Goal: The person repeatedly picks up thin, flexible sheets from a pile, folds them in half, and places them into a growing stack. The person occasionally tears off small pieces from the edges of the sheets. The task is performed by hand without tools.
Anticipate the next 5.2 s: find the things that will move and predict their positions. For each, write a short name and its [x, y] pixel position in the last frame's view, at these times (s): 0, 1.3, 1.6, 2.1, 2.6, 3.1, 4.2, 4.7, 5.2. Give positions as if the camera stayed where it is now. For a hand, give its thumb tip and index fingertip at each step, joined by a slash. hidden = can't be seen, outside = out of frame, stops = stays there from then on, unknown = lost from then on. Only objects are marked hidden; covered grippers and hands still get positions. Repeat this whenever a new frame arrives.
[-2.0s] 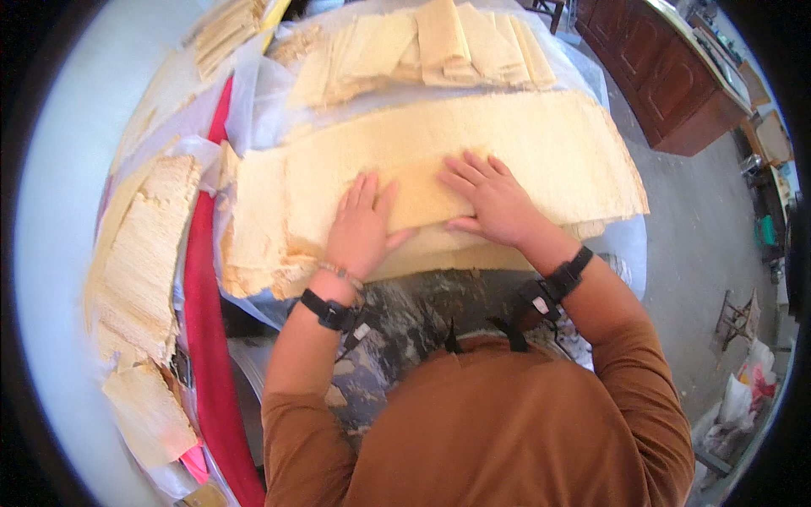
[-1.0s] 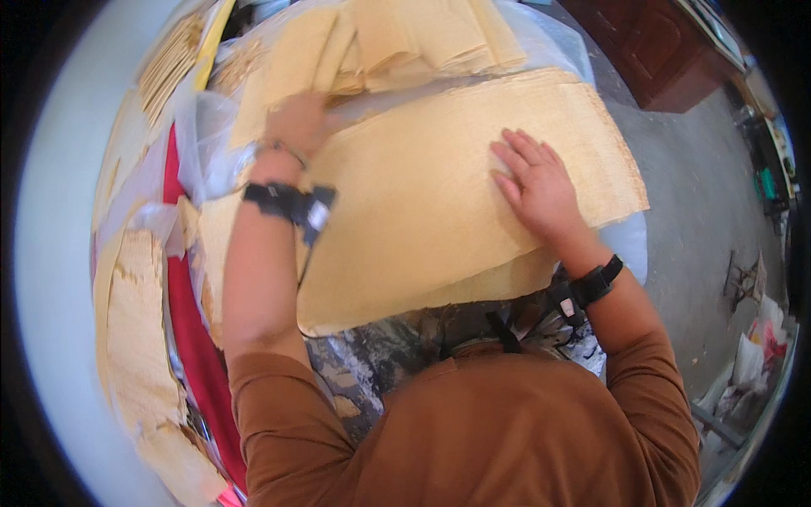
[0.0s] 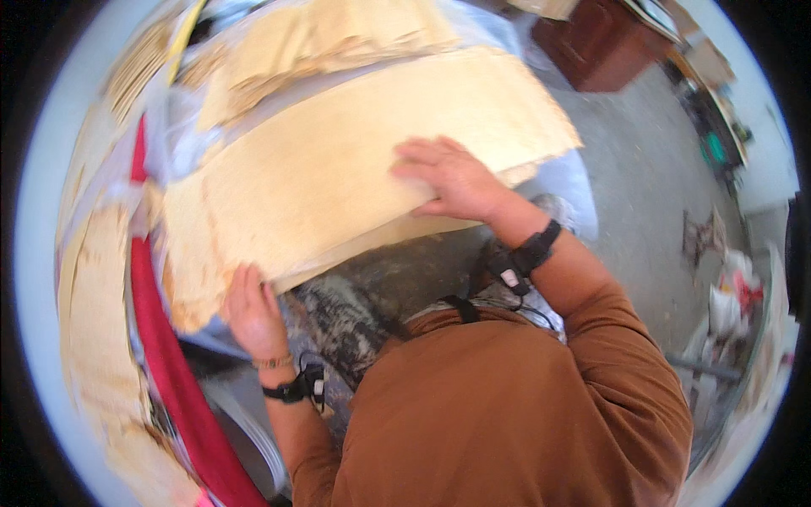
large thin yellow sheet: [380, 158] [389, 119] [386, 113] [400, 104] [394, 102] [398, 115] [408, 114] stops
left hand: [264, 285]/[252, 267] [505, 124]/[496, 134] [510, 94]/[507, 101] [523, 91]/[515, 102] [452, 57]/[452, 74] [437, 81]/[436, 84] [528, 105]/[523, 109] [513, 109]/[511, 115] [513, 116]/[511, 121]
right hand: [422, 211]/[401, 168] [521, 124]/[538, 91] [515, 124]/[529, 89] [539, 111]/[526, 99] [540, 124]/[531, 127] [576, 116]/[586, 112] [537, 115]/[533, 113] [542, 120]/[536, 123] [540, 114]/[541, 118]

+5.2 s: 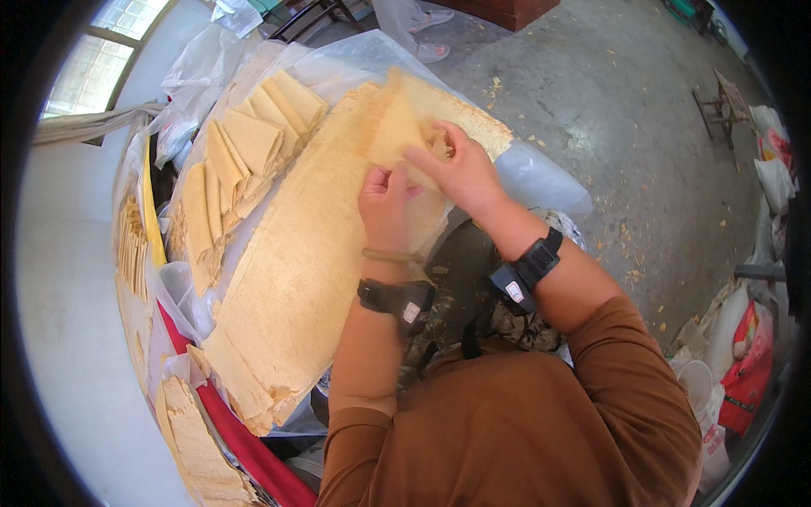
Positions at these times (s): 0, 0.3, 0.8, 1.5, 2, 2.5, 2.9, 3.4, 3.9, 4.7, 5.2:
large thin yellow sheet: [352, 181] [352, 182] [352, 181] [362, 163] [362, 165] [362, 166] [370, 173] [362, 178] stops
left hand: [397, 164]/[399, 171] [400, 166]/[401, 174] [388, 165]/[391, 169] [384, 172]/[385, 173] [365, 185]/[366, 181] [372, 186]/[376, 186] [387, 203]/[387, 204] [342, 198]/[345, 196] [369, 209]/[371, 208] [363, 217]/[361, 212] [376, 220]/[374, 221]
right hand: [423, 142]/[438, 134] [432, 147]/[439, 155] [431, 143]/[439, 139] [434, 125]/[439, 127] [428, 129]/[431, 129] [418, 141]/[416, 134] [411, 137]/[418, 140] [412, 134]/[418, 138] [393, 126]/[395, 127] [389, 113]/[395, 112] [377, 127]/[379, 126]

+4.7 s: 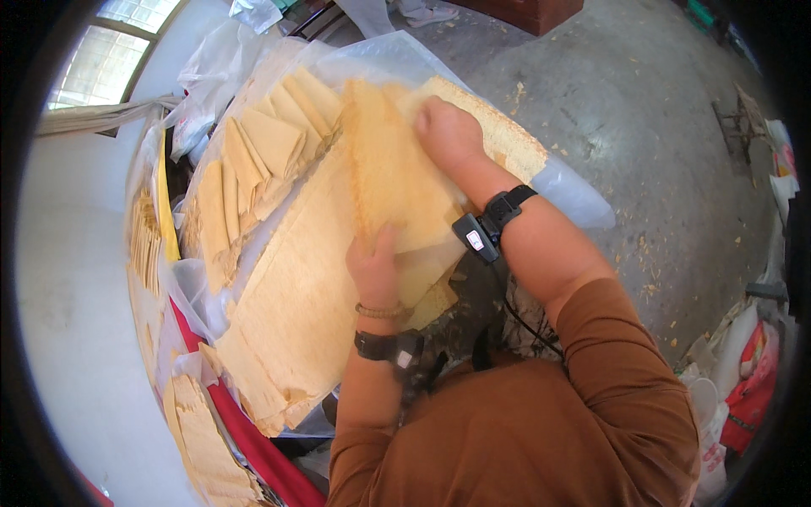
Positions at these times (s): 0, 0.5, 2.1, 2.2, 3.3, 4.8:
large thin yellow sheet: [390, 184] [386, 184] [405, 191] [407, 194] [405, 191] [400, 186]
left hand: [388, 226]/[386, 220] [400, 229]/[398, 230] [388, 151]/[385, 139] [388, 153]/[385, 140] [371, 146]/[377, 134] [361, 144]/[367, 135]
right hand: [416, 119]/[421, 118] [403, 133]/[405, 132] [397, 135]/[407, 135] [398, 135]/[407, 136] [391, 124]/[398, 120] [399, 114]/[408, 120]

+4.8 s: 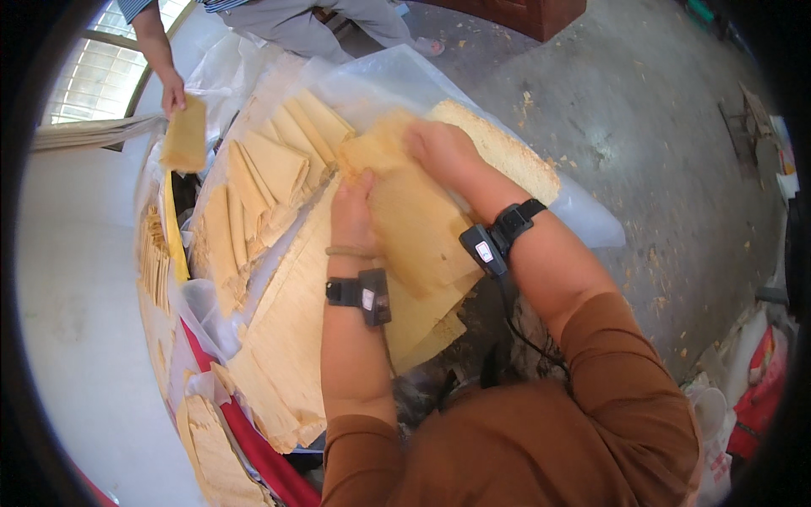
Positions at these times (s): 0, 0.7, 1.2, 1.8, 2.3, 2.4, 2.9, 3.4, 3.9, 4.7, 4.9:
large thin yellow sheet: [408, 213] [378, 236] [356, 242] [322, 276] [305, 334] [349, 288] [339, 297] [324, 327] [309, 354] [295, 342] [298, 349]
left hand: [367, 171]/[373, 160] [333, 170]/[330, 165] [293, 200]/[291, 188] [206, 249]/[209, 233] [136, 288]/[144, 245] [252, 351]/[246, 306] [379, 393]/[372, 384] [304, 420]/[292, 416] [287, 402]/[285, 400] [275, 395]/[282, 378] [278, 403]/[288, 382]
right hand: [404, 139]/[413, 143] [419, 164]/[429, 165] [419, 162]/[424, 159] [385, 212]/[384, 185] [396, 313]/[379, 268] [403, 337]/[390, 300] [411, 245]/[413, 255] [432, 229]/[429, 240] [371, 354]/[386, 358] [309, 359]/[308, 353] [316, 379]/[316, 372]

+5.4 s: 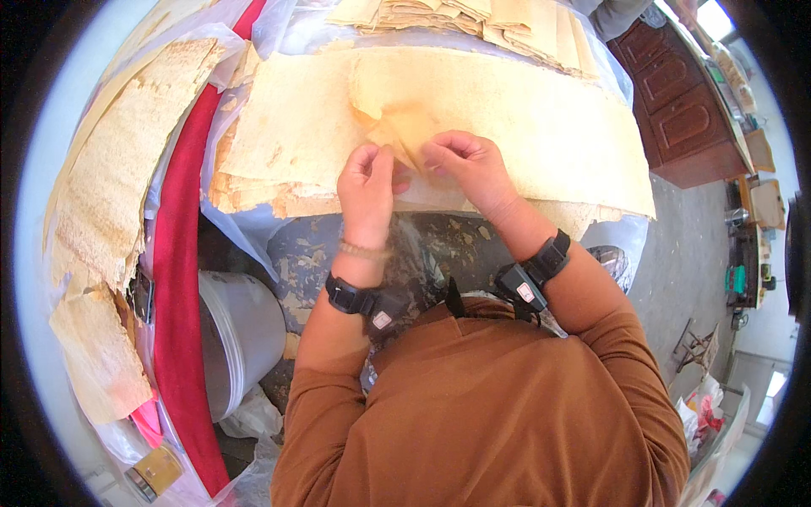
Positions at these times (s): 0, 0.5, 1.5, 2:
large thin yellow sheet: [494, 114] [476, 103] [491, 113] [461, 116]
left hand: [395, 145]/[391, 152] [400, 155]/[360, 137] [418, 158]/[377, 120] [396, 166]/[360, 141]
right hand: [427, 146]/[424, 153] [457, 120]/[454, 127] [430, 138]/[429, 151] [468, 117]/[461, 125]

